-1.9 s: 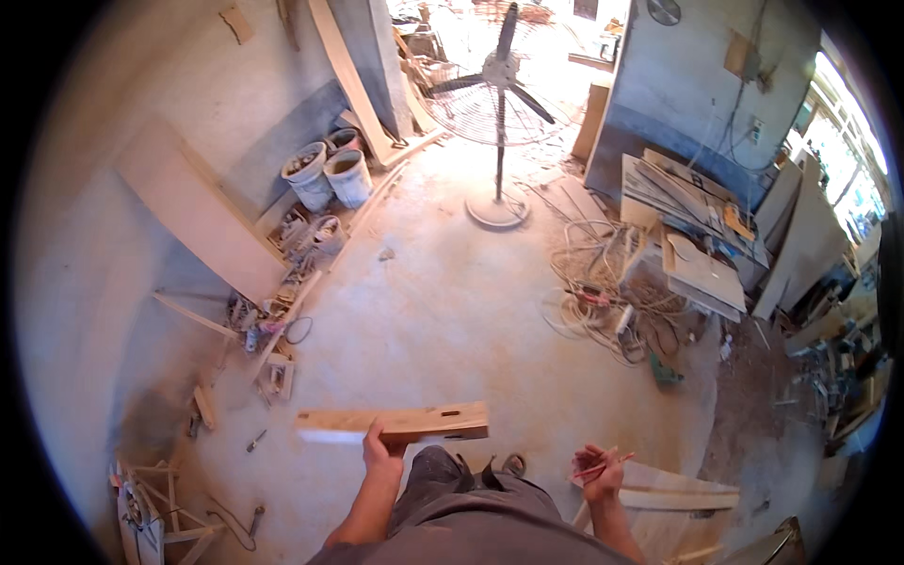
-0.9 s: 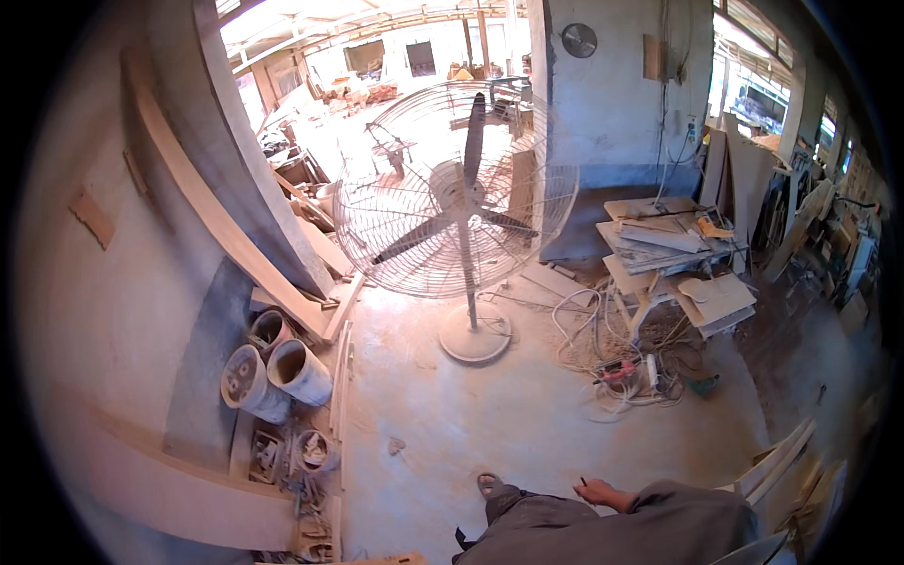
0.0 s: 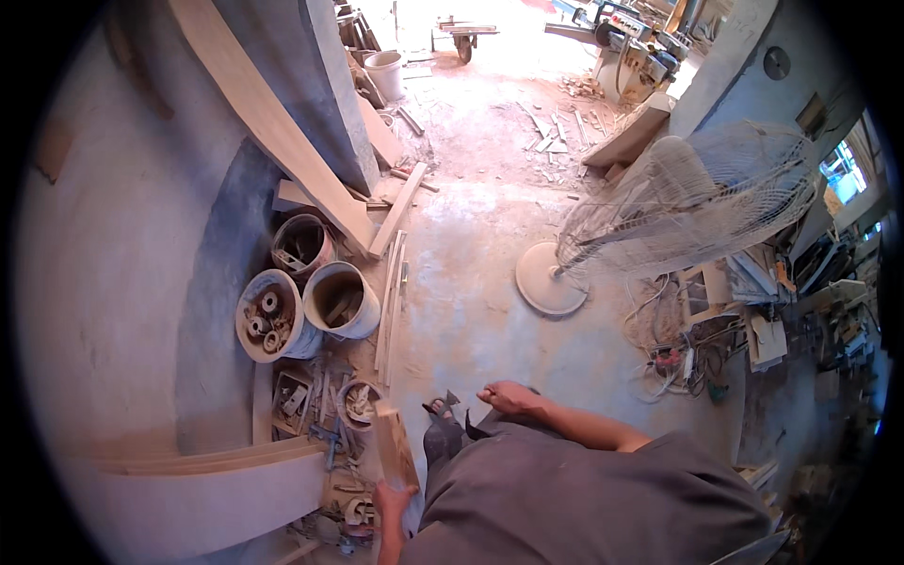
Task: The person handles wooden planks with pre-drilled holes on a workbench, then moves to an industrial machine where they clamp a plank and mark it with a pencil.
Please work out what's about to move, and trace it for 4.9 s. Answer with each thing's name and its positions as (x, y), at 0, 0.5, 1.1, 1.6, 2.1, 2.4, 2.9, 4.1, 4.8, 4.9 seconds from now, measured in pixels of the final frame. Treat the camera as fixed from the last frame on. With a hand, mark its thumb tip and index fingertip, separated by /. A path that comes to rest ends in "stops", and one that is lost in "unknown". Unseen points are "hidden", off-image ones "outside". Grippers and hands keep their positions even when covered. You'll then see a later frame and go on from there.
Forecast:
wooden plank with two oval slots: (395, 455) (343, 310) (358, 241) (395, 121) (398, 85) (421, 53) (448, 19) outside outside outside
red pencil: (487, 394) (460, 223) (518, 178) (533, 152) (544, 132) (544, 100) hidden (554, 12) (580, 1) (583, 3)
left hand: (414, 489)/(390, 485) (351, 350)/(331, 337) (382, 249)/(367, 247) (388, 137)/(377, 136) (411, 101)/(399, 101) (416, 90)/(405, 92) (450, 23)/(445, 23) outside outside outside
right hand: (479, 395)/(487, 398) (470, 209)/(446, 219) (522, 173)/(512, 176) (512, 224)/(510, 232) (543, 128)/(541, 130) (542, 98)/(541, 99) (525, 74)/(524, 78) (552, 10)/(552, 12) (578, 1)/outside (581, 3)/(583, 2)

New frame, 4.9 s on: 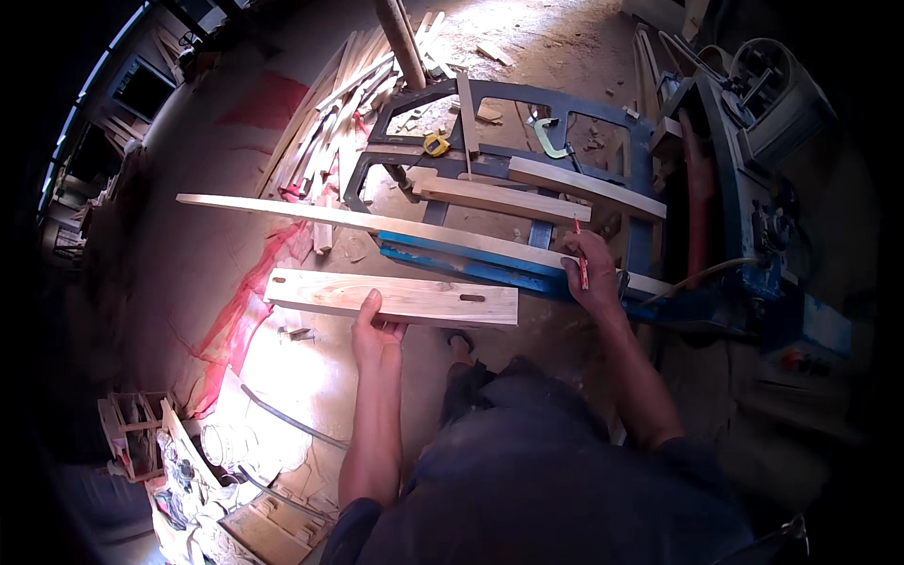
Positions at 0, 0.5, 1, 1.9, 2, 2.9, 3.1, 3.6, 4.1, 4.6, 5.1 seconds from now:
wooden plank with two oval slots: (391, 297) (397, 213) (435, 204) (482, 207) stops
wooden plank with tenon ends: (501, 199) (498, 202) (530, 169) (518, 136) (516, 131) (471, 227) (459, 233) (466, 227) (476, 220) (490, 217) (479, 217)
red pencil: (581, 253) (545, 206) (602, 196) (578, 184) (566, 186) (546, 253) (546, 272) (558, 267) (561, 252) (572, 253) (556, 239)
left hand: (372, 295)/(375, 293) (389, 202)/(394, 206) (432, 197)/(434, 201) (534, 160)/(532, 145) (526, 158)/(523, 144) (438, 258)/(461, 222) (425, 245)/(454, 219) (429, 227)/(453, 214) (439, 226)/(457, 205) (450, 225)/(465, 201) (446, 221)/(455, 209)
right hand: (572, 260)/(570, 242) (537, 218)/(537, 203) (581, 209)/(593, 200) (551, 195)/(571, 187) (534, 192)/(553, 185) (528, 227)/(540, 224) (534, 240)/(541, 245) (536, 253)/(553, 254) (537, 240)/(556, 240) (555, 243)/(566, 238) (548, 240)/(554, 235)

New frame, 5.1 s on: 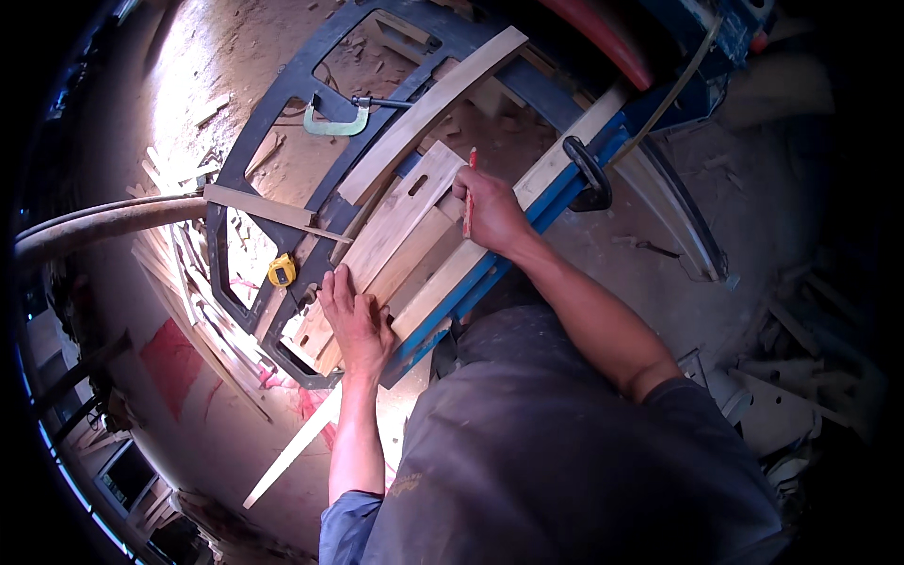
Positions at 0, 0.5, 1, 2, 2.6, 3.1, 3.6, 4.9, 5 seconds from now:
wooden plank with tenon ends: (393, 271) (398, 270) (401, 265) (402, 263) (400, 266) (381, 290) (370, 309) (397, 288) (392, 291)
red pencil: (469, 192) (467, 191) (470, 196) (471, 197) (471, 198) (513, 201) (318, 304) (321, 315) (319, 322)
left hand: (380, 311)/(371, 298) (389, 292)/(386, 245) (382, 284)/(390, 248) (379, 285)/(392, 245) (379, 286)/(390, 249) (388, 279)/(396, 241) (334, 276)/(329, 255) (418, 252)/(413, 221) (412, 257)/(407, 224)
right hand: (465, 202)/(464, 193) (462, 202)/(465, 196) (464, 206)/(469, 202) (465, 209)/(470, 200) (463, 209)/(470, 206) (473, 185)/(464, 177) (311, 331)/(321, 325) (316, 338)/(323, 333) (319, 337)/(324, 332)

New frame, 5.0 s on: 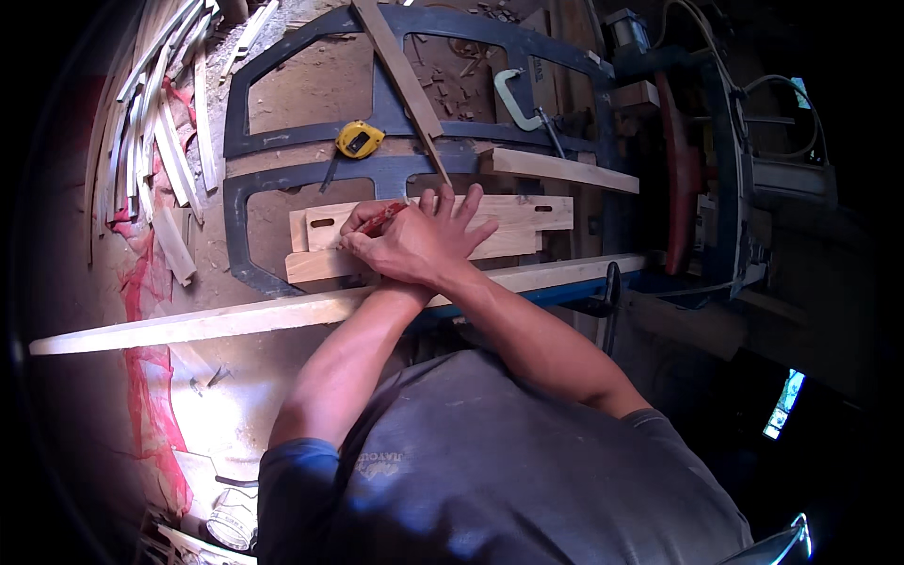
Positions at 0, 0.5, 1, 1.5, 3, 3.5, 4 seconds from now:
wooden plank with tenon ends: (417, 254) (422, 251) (411, 252) (417, 248) (412, 247) (423, 256) (444, 254)
red pencil: (374, 225) (362, 224) (382, 210) (355, 221) (385, 223) (584, 279) (537, 270)
left hand: (467, 244)/(491, 219) (454, 244)/(483, 221) (470, 239)/(494, 218) (476, 237)/(493, 219) (482, 233)/(484, 200) (439, 242)/(488, 221) (435, 241)/(480, 223)
right hand: (361, 238)/(362, 238) (352, 239)/(346, 237) (347, 228)/(351, 235) (327, 235)/(331, 239) (358, 233)/(358, 219) (571, 256)/(571, 240) (529, 268)/(537, 247)

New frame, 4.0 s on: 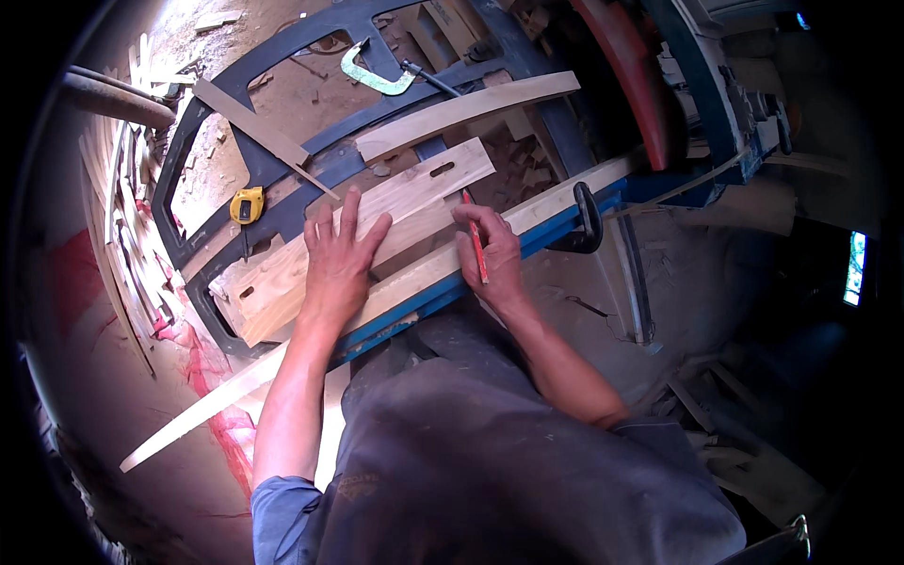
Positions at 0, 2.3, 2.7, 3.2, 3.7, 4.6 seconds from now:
wooden plank with tenon ends: (363, 266) (363, 262) (363, 260) (362, 263) (366, 258) (252, 253)
red pencil: (475, 236) (277, 299) (274, 311) (278, 311) (290, 311) (411, 298)
left hand: (356, 254)/(387, 216) (411, 214)/(413, 192) (403, 219)/(410, 201) (400, 221)/(410, 201) (409, 223)/(414, 199) (295, 283)/(333, 237)
right hand: (466, 237)/(463, 212) (255, 314)/(258, 304) (255, 328)/(258, 314) (261, 325)/(258, 314) (268, 324)/(263, 309) (381, 332)/(386, 270)

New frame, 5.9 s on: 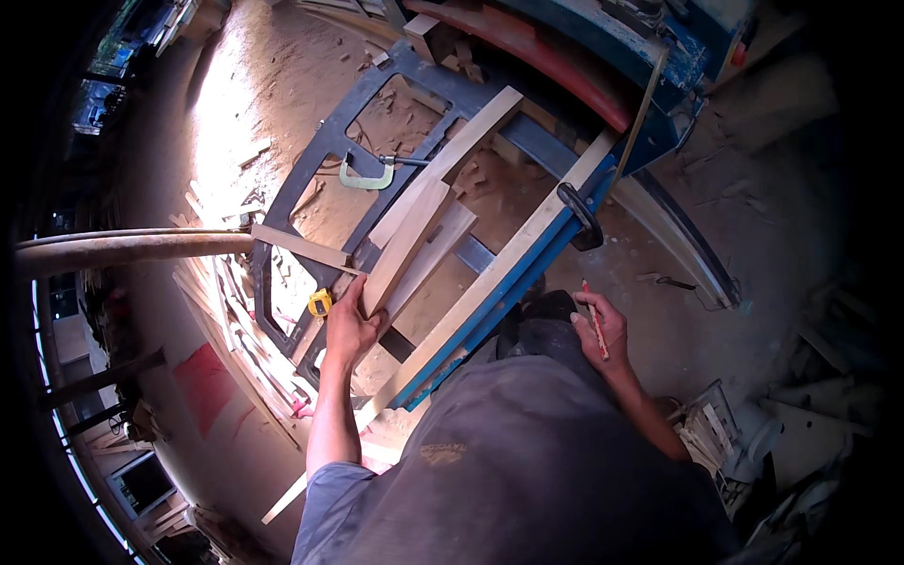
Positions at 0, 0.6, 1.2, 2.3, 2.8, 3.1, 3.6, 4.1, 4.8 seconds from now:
red pencil: (595, 321) (564, 339) hidden hidden hidden hidden (782, 413) hidden hidden
left hand: (380, 314)/(366, 276) (378, 317)/(363, 279) (651, 349)/(668, 318) (761, 302)/(761, 295) (806, 353)/(809, 356) (805, 356)/(802, 352) (778, 259)/(772, 258) (796, 259)/(791, 251) (829, 230)/(825, 226)
right hand: (578, 315)/(581, 297) (562, 350)/(568, 334) (628, 385)/(633, 376) (766, 381)/(767, 380) (686, 409)/(679, 411) (659, 401)/(654, 402) (785, 404)/(782, 404) (797, 357)/(794, 360) (838, 306)/(836, 309)

